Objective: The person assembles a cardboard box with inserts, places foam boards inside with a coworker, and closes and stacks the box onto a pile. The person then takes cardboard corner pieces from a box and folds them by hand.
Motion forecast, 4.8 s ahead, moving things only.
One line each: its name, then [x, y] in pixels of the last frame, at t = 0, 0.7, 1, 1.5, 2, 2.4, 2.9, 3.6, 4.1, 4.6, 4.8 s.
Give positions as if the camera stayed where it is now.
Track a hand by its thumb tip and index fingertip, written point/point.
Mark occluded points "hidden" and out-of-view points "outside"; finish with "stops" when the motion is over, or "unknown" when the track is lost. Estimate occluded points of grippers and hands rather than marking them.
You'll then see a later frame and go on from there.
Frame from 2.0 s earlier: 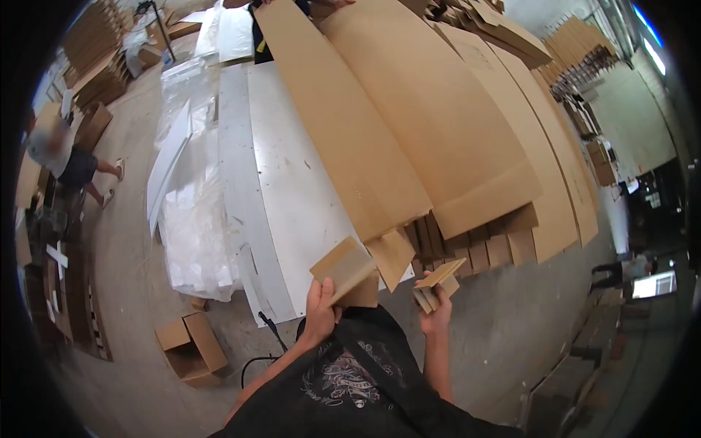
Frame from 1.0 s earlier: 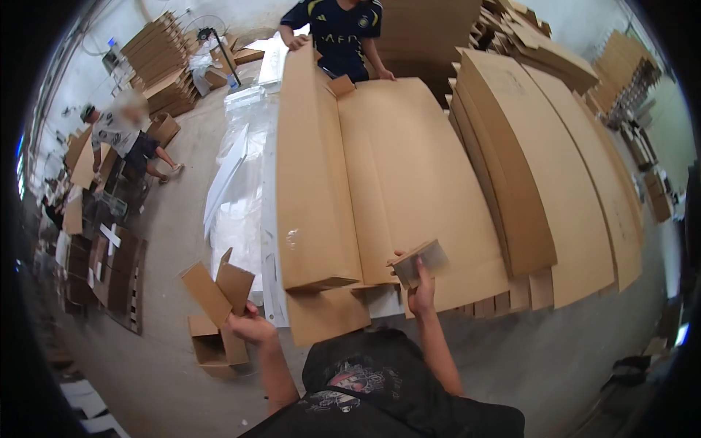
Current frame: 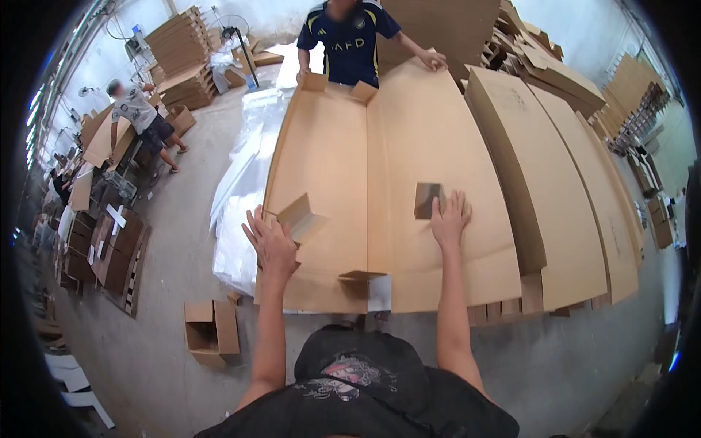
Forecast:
long brown cardboard box: [356, 186] [332, 193] [337, 193] [338, 208] stops
bunch of cardboard corner pieces: [429, 200] [421, 239] [413, 237] [328, 142] [316, 133] stops
folded cardboard corner piece: [298, 219] [275, 247] [287, 250] [286, 258] [324, 269] [302, 253] [305, 268] [299, 278] [287, 276] [274, 275] [275, 276]
folded cardboard corner piece: [302, 222] [278, 249] [289, 251] [289, 260] [338, 277] [367, 247] [360, 269] [372, 272] [380, 279] stops
left hand: [285, 226]/[275, 225] [263, 254]/[261, 251] [276, 258]/[271, 254] [274, 266]/[274, 265] [330, 268]/[324, 269] [302, 257]/[300, 255] [306, 275]/[298, 274] [300, 287]/[296, 281] [304, 282]/[302, 283] [314, 287]/[288, 290] [315, 291]/[287, 288]
right hand: [434, 202]/[445, 199] [424, 232]/[416, 231] [403, 229]/[401, 231] [328, 172]/[325, 170] [343, 274]/[341, 263] [375, 248]/[383, 237] [368, 267]/[372, 265] [379, 259]/[374, 252] [375, 280]/[379, 278] [381, 294]/[380, 283] [383, 288]/[381, 282]

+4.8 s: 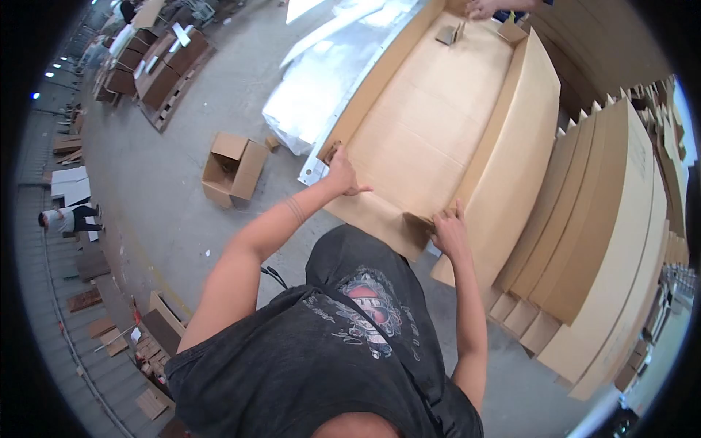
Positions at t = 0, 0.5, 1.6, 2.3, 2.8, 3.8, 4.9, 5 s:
folded cardboard corner piece: [332, 153] [331, 155] [336, 169] [336, 169] hidden hidden hidden hidden
wide white foam board: hidden outside outside outside outside [423, 78] [421, 106] [420, 105]
left hand: [367, 192]/[338, 171] [372, 190]/[345, 175] [294, 153]/[298, 160] [189, 21]/[213, 13] [322, 130]/[328, 124] [331, 180]/[334, 169] [324, 180]/[329, 168] [322, 179]/[328, 168]
right hand: [435, 231]/[437, 224] [433, 228]/[440, 226] [397, 212]/[413, 198] [343, 207]/[357, 195] [334, 202]/[343, 191] [402, 154]/[398, 157] [348, 184]/[345, 158] [350, 178]/[349, 156]

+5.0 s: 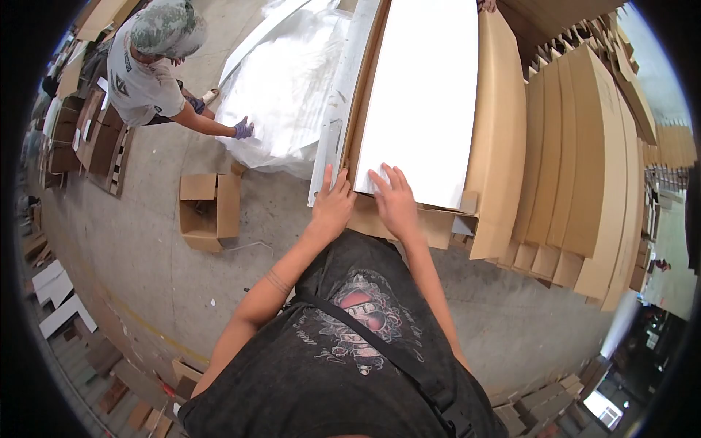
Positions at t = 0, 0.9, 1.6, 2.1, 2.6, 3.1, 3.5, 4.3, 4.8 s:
wide white foam board: [422, 99] [418, 94] [415, 82] [419, 92] [424, 95] [423, 79] stops
long white foam strip: hidden hidden hidden hidden hidden hidden hidden [257, 96] [206, 117]
long white foam strip: hidden hidden hidden hidden hidden hidden hidden [257, 97] [210, 122]
left hand: [348, 203]/[349, 189] [350, 205]/[359, 183] [350, 209]/[357, 190] [357, 206]/[360, 190] [342, 225]/[342, 217] [272, 168]/[273, 164] [247, 146]/[248, 148] [250, 129]/[244, 121] [196, 161]/[199, 166]
right hand: [380, 194]/[374, 172] [361, 176]/[359, 169] [350, 170]/[350, 159] [353, 174]/[353, 162] [362, 184]/[358, 163] [362, 160]/[364, 151] [290, 118]/[287, 112] [256, 168]/[258, 168] [217, 142]/[229, 133]

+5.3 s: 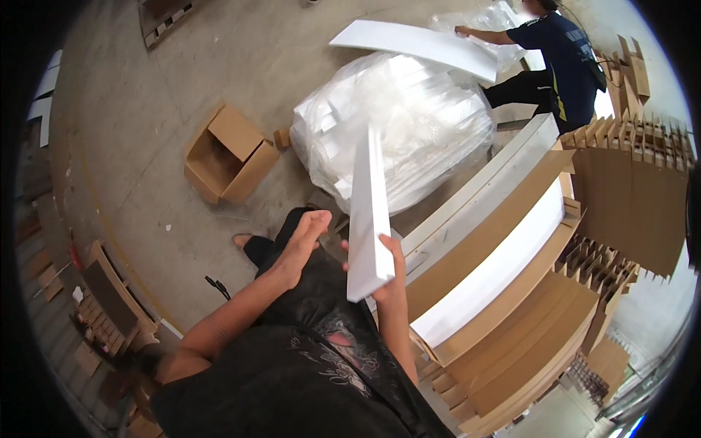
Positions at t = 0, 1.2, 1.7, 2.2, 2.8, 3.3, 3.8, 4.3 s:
long white foam strip: [375, 208] [503, 337] [513, 298] [504, 306] stops
long white foam strip: [364, 208] [477, 376] [506, 345] [501, 341] [527, 331] [517, 294] [526, 321] [498, 356]
short white foam strip: hidden hidden hidden hidden [585, 293] [585, 293] [487, 289] [486, 281]
left hand: [323, 217]/[329, 215] [446, 391]/[444, 371] [457, 380]/[471, 356] [460, 351]/[468, 342] [407, 331]/[403, 324] [434, 351]/[440, 332] [434, 365]/[437, 356] [432, 368]/[437, 359]
right hand: [384, 236]/[361, 227] [450, 380]/[466, 362] [471, 333]/[481, 326] [459, 360]/[481, 340] [476, 342]/[500, 339] [445, 371]/[464, 373] [444, 289]/[470, 280] [452, 276]/[465, 282]

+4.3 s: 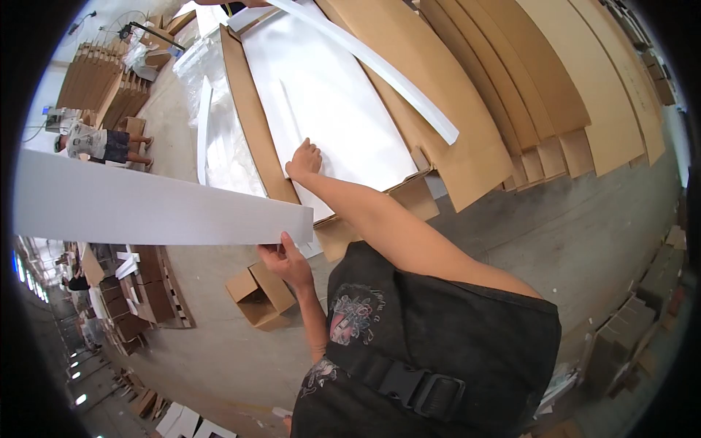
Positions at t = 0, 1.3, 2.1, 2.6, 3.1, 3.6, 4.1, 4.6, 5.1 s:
long brown cardboard box: [340, 109] [340, 109] [340, 109] [340, 109] [340, 109] [340, 109] [340, 109] [340, 109] [352, 97]
long white foam strip: [164, 208] [153, 257] [177, 175] [259, 119] [263, 114] [262, 120] [254, 127] [253, 122] [250, 112]
short white foam strip: [289, 123] [331, 191] [359, 192] [366, 193] [357, 199] stops
left hand: [284, 234]/[265, 229] [250, 255]/[230, 256] [261, 217]/[243, 214] [298, 181]/[276, 170] [308, 166]/[288, 158] [318, 180]/[287, 156] [291, 188]/[273, 168] [295, 189]/[284, 175] [298, 200]/[292, 187]
right hand: [288, 161]/[309, 140] [401, 165]/[400, 167] [361, 190]/[365, 189] [363, 193]/[373, 186] [360, 194]/[374, 185] [360, 193]/[370, 179] [359, 192]/[369, 176] [370, 135]/[377, 108] [409, 142]/[418, 118]

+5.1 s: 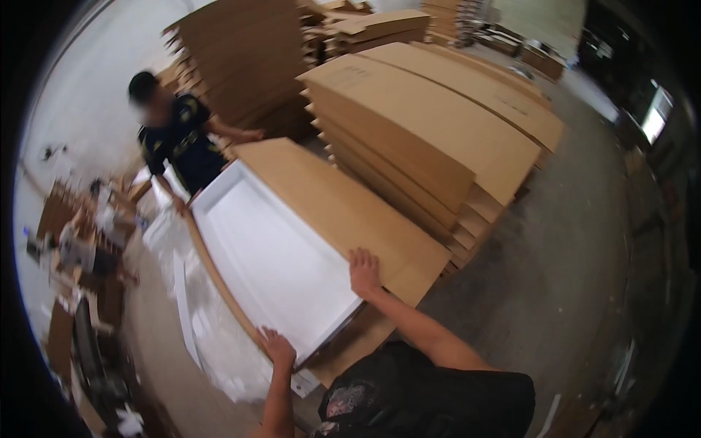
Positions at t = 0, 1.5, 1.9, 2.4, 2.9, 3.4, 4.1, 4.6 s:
long brown cardboard box: [301, 252] [263, 277] [264, 274] [265, 310] [311, 306] [497, 144] [532, 93] [544, 80]
left hand: [286, 344]/[278, 335] [265, 372]/[283, 364] [288, 354]/[282, 350] [275, 394]/[274, 388] [300, 410]/[305, 405] [446, 281]/[438, 282] [534, 136]/[516, 130] [551, 106]/[536, 105]
right hand: [355, 271]/[354, 250] [358, 345]/[344, 332] [363, 293]/[372, 286] [367, 344]/[373, 329] [397, 319]/[387, 295] [570, 191]/[548, 173] [588, 115]/[581, 109] [571, 92]/[567, 84]

